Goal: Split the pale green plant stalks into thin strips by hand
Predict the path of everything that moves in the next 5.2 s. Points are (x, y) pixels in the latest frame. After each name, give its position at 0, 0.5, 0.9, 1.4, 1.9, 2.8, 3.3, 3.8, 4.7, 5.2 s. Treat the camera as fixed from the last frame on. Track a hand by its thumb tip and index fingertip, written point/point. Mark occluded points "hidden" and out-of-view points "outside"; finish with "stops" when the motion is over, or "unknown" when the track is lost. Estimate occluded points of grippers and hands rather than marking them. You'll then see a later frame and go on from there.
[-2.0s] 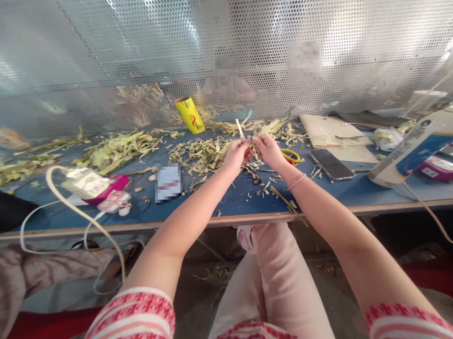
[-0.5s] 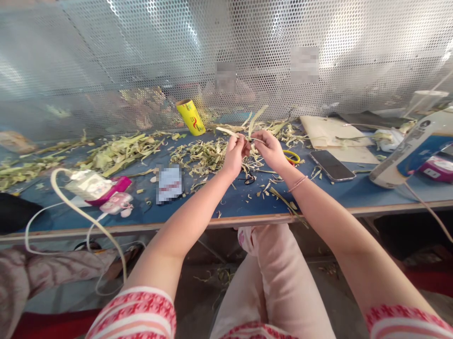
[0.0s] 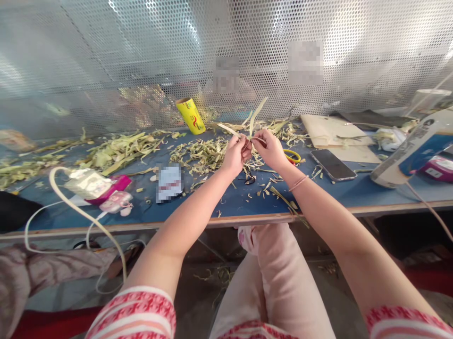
right hand: (252, 141)/(255, 141) (252, 145)/(253, 146) (248, 144)/(252, 148) (251, 138)/(255, 143) (244, 147)/(251, 145) (253, 147)/(254, 145) (252, 146)/(254, 145) (249, 139)/(254, 145) (247, 141)/(253, 147) (253, 143)/(259, 144)

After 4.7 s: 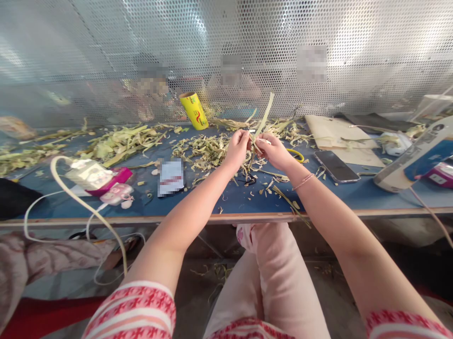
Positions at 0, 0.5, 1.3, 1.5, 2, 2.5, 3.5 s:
pale green plant stalk strips: (254, 137) (258, 139) (262, 138) (264, 137) (262, 138) (259, 137) (255, 134)
left hand: (251, 128)/(248, 139) (252, 127)/(253, 138) (253, 127)/(241, 141) (254, 131)/(250, 140) (264, 137)/(259, 142) (261, 138)/(258, 141) (257, 134)/(257, 137)
right hand: (252, 138)/(258, 144) (258, 141)/(264, 142) (264, 144)/(265, 141) (265, 143)/(266, 140) (261, 141)/(266, 143) (258, 141)/(261, 137) (263, 136)/(260, 136)

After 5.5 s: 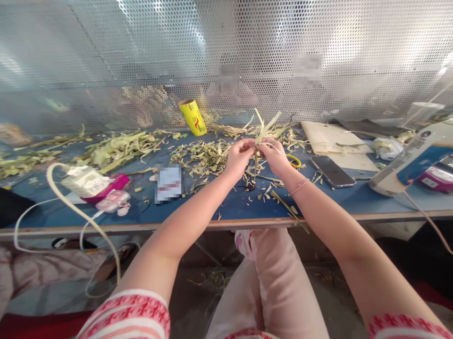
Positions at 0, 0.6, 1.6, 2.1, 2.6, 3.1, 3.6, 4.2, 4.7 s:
left hand: (257, 148)/(256, 142) (261, 147)/(251, 150) (252, 140)/(247, 140) (254, 142)/(250, 140) (251, 141)/(244, 140) (250, 140)/(243, 140) (255, 143)/(255, 142) (257, 143)/(254, 144) (257, 144)/(254, 148)

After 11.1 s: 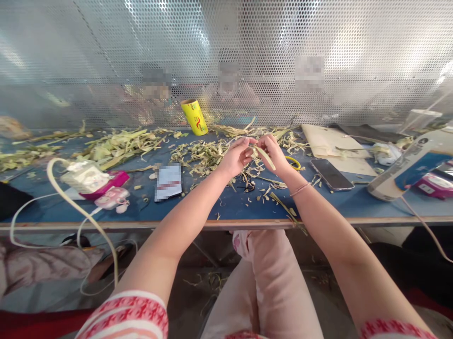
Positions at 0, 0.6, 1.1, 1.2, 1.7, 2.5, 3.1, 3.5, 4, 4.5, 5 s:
left hand: (251, 137)/(253, 142) (256, 139)/(250, 153) (248, 134)/(249, 146) (247, 133)/(249, 143) (257, 146)/(250, 146) (255, 146)/(253, 147) (260, 149)/(257, 150) (257, 144)/(249, 130) (259, 147)/(262, 148) (262, 152)/(263, 140) (257, 143)/(254, 147)

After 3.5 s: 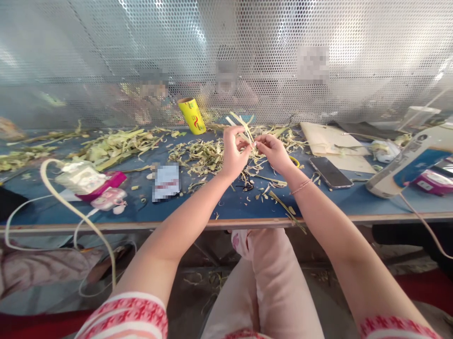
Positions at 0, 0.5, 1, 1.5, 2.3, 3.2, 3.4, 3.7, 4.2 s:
left hand: (256, 143)/(247, 129) (257, 146)/(261, 146) (261, 151)/(261, 139) (256, 141)/(252, 146) (255, 141)/(251, 141) (258, 145)/(255, 141) (255, 145)/(253, 142) (256, 148)/(256, 149) (256, 148)/(255, 146)
right hand: (252, 143)/(255, 144) (251, 146)/(251, 151) (257, 139)/(260, 145) (258, 138)/(264, 143) (251, 147)/(257, 139) (251, 146)/(259, 144) (256, 138)/(260, 142) (261, 133)/(261, 138) (260, 133)/(260, 140)

